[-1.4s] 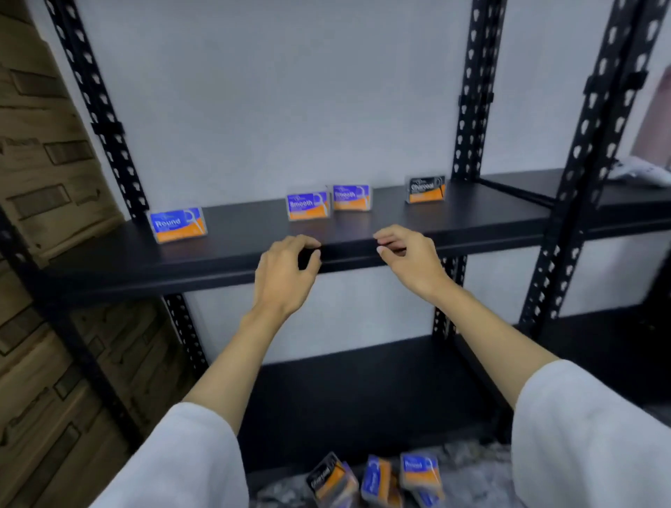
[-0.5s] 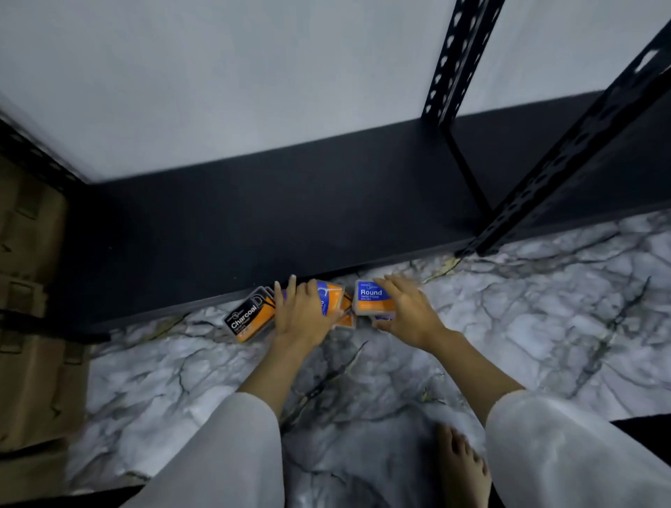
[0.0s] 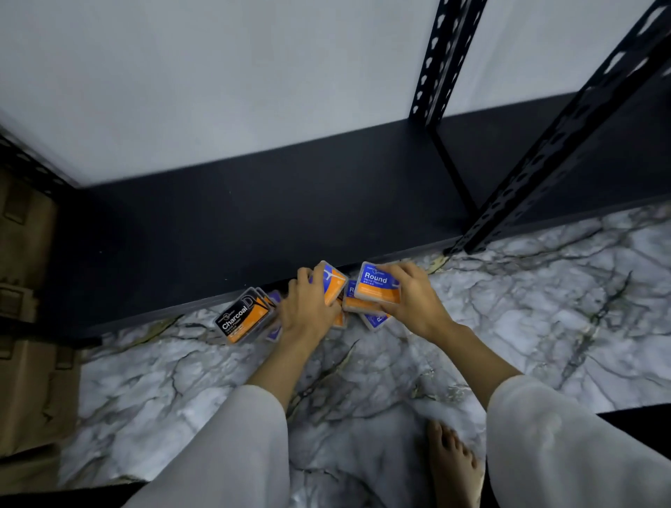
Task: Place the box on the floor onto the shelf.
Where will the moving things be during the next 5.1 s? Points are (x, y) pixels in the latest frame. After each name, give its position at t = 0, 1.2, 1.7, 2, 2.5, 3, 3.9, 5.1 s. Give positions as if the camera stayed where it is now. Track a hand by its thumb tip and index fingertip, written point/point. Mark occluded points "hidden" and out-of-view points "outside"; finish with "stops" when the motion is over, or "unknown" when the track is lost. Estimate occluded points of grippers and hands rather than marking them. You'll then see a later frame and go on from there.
black and orange Charcoal floss box: hidden hidden hidden hidden hidden hidden (314, 335) (335, 282)
blue and orange Round floss box: (354, 297) (354, 297) (354, 297) (354, 297) (354, 297) (354, 297) (354, 297) (389, 264)

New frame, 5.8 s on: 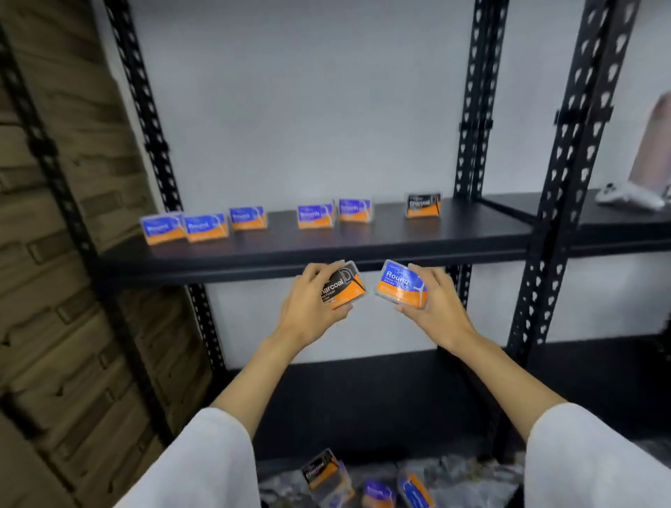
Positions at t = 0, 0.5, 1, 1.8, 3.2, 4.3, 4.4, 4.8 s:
black and orange Charcoal floss box: (342, 285) (388, 206) (432, 210) hidden (430, 213) stops
blue and orange Round floss box: (403, 285) (458, 205) (486, 201) (392, 203) (256, 225) stops
left hand: (349, 305)/(340, 260) (392, 229)/(382, 190) (430, 223)/(435, 195) (278, 233)/(274, 226) (250, 242)/(250, 237) (258, 224)/(256, 203) (264, 226)/(263, 209) (324, 302)/(327, 294)
right hand: (397, 304)/(408, 263) (452, 225)/(466, 186) (482, 219)/(497, 182) (385, 220)/(394, 185) (259, 223)/(258, 207) (301, 239)/(300, 241) (310, 242)/(307, 241) (384, 309)/(375, 305)

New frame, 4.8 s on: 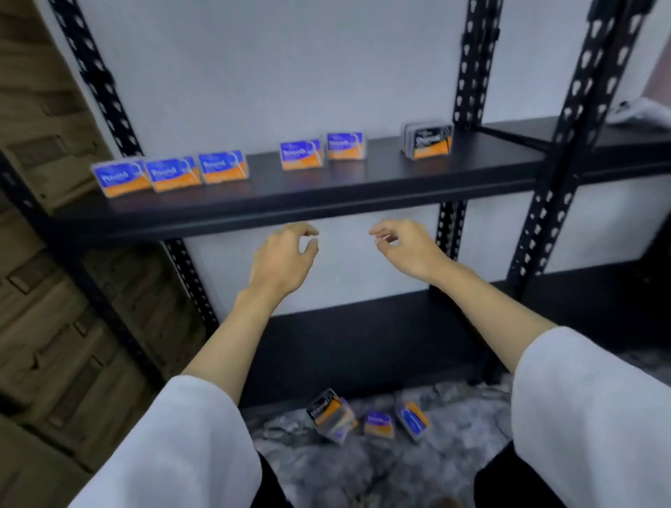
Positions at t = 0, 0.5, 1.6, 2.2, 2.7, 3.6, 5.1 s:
black and orange Charcoal floss box: (325, 408) hidden (343, 374) (333, 264) (408, 137) (492, 131) (486, 134)
blue and orange Round floss box: (413, 420) (413, 420) (400, 375) (409, 251) (492, 164) (559, 169) (351, 157)
left hand: (315, 243)/(318, 234) (350, 377)/(348, 372) (356, 379)/(338, 353) (356, 278)/(334, 234) (431, 163)/(411, 113) (487, 136)/(497, 106) (288, 168)/(286, 168)
right hand: (382, 246)/(372, 243) (421, 389)/(417, 385) (399, 388)/(402, 361) (407, 270)/(408, 228) (488, 187)/(495, 148) (546, 185)/(568, 145) (344, 176)/(319, 146)

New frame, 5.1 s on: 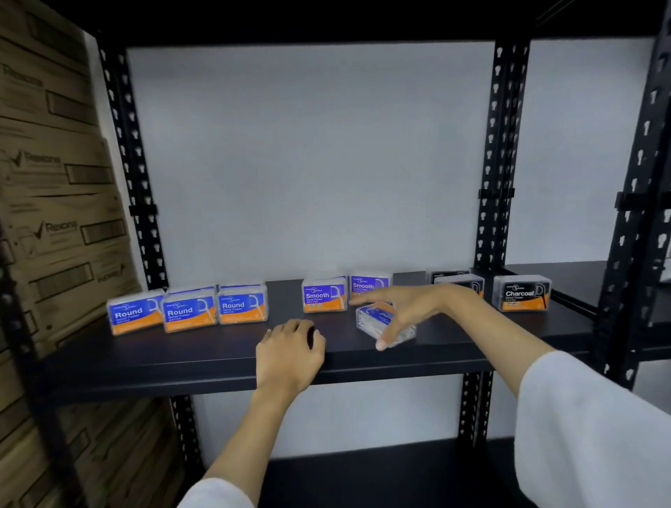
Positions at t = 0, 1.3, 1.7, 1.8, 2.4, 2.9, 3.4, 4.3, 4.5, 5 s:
blue and orange Round floss box: (384, 323) (381, 313) (345, 307) (289, 311) (156, 325) stops
left hand: (314, 326)/(311, 322) (350, 314)/(345, 295) (335, 319)/(335, 289) (287, 322)/(289, 291) (150, 336)/(146, 313) (193, 332)/(177, 307) (351, 450)/(349, 426) outside outside outside
right hand: (376, 348)/(349, 306) (383, 330)/(390, 281) (379, 328)/(389, 295) (354, 327)/(360, 305) (341, 327)/(344, 319) (360, 345)/(360, 332) (430, 457)/(422, 424) outside outside outside

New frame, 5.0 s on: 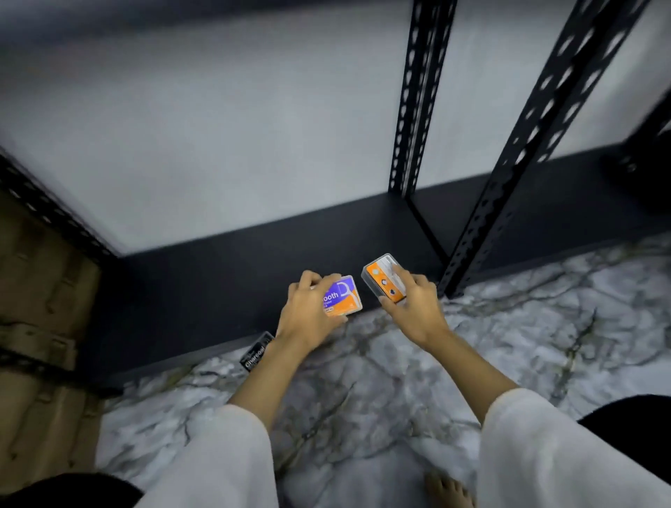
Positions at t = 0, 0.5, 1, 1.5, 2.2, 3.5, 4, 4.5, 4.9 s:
purple and orange Smooth floss box: (340, 296) outside outside outside outside stops
black and orange Charcoal floss box: (385, 279) outside hidden outside outside outside outside outside outside
left hand: (346, 317)/(339, 272) (261, 76)/outside outside outside outside outside outside outside outside
right hand: (382, 295)/(395, 262) (407, 14)/outside outside outside outside outside outside outside outside

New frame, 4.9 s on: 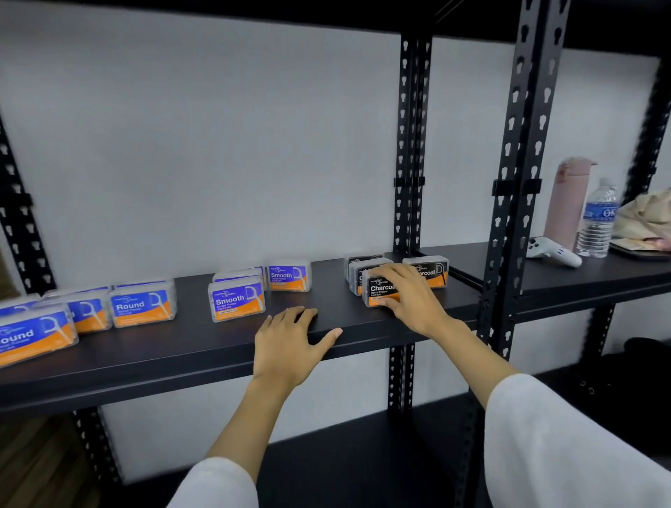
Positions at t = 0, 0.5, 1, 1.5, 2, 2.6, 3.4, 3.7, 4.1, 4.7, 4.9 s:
black and orange Charcoal floss box: hidden hidden outside outside outside outside (129, 471) (123, 393) (179, 318) (158, 313) (206, 307)
purple and orange Smooth floss box: hidden hidden outside outside outside outside (236, 420) (241, 347) (281, 299) (286, 290) (290, 292)
left hand: (336, 326)/(314, 307) (310, 335)/(305, 318) outside/(227, 491) outside outside outside (139, 505)/(109, 447) (119, 435)/(97, 371) (175, 349)/(165, 298) (159, 342)/(145, 293) (202, 334)/(197, 285)
right hand: (380, 304)/(372, 272) (364, 293)/(358, 274) (289, 474)/(290, 456) outside outside outside (203, 450)/(248, 374) (210, 374)/(248, 314) (256, 316)/(286, 273) (262, 310)/(291, 271) (285, 309)/(302, 273)

